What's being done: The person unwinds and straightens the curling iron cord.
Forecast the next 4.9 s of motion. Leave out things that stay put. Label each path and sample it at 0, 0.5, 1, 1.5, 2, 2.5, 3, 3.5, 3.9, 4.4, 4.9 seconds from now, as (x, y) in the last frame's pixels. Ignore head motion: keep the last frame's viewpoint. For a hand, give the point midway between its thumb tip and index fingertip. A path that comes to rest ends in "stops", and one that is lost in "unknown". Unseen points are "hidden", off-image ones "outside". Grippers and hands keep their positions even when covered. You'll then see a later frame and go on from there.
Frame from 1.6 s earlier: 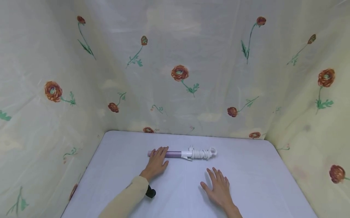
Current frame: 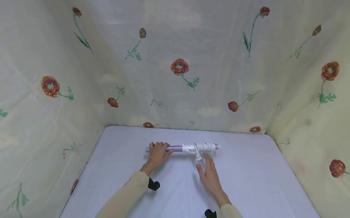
right hand: (206, 156) (202, 153) (203, 153) (201, 153) (206, 146) (215, 140) (218, 147) (205, 159) (198, 155) (197, 152) (200, 152)

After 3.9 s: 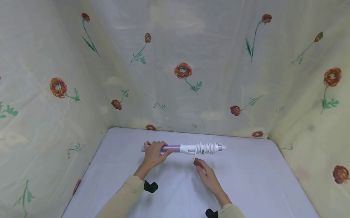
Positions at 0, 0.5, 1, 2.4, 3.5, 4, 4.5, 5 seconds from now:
purple and white curling iron with cord: (184, 148) (184, 149) (184, 151) (181, 154) (179, 156) (178, 152) (179, 151) (181, 150)
right hand: (200, 158) (199, 154) (202, 155) (211, 141) (213, 146) (213, 153) (206, 163) (197, 161)

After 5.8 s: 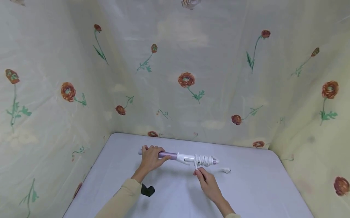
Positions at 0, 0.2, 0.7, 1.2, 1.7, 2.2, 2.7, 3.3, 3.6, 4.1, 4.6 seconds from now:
right hand: (201, 168) (204, 167) (212, 158) (214, 152) (213, 154) (214, 158) (209, 165) (200, 168) (202, 167) (202, 161) (206, 154)

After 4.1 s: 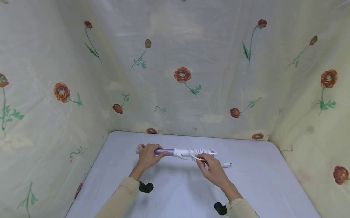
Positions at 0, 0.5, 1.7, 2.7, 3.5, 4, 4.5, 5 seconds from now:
right hand: (201, 157) (205, 149) (214, 148) (202, 168) (206, 158) (206, 158) (210, 151) (215, 145)

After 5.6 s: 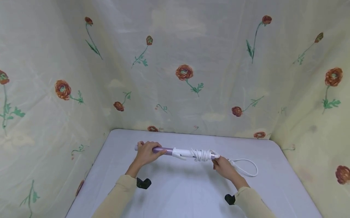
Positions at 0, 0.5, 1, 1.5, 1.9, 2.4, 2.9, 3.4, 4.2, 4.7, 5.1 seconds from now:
right hand: (215, 156) (204, 165) (200, 161) (205, 160) (206, 160) (214, 153) (220, 143) (221, 144) (205, 157) (203, 161) (206, 163)

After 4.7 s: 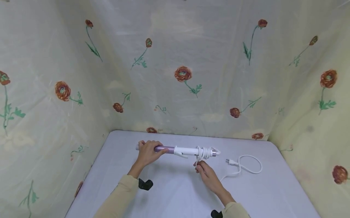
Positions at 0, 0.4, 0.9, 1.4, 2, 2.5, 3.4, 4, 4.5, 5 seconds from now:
right hand: (201, 161) (205, 164) (208, 163) (211, 154) (214, 146) (216, 151) (201, 164) (199, 165) (203, 164) (208, 156)

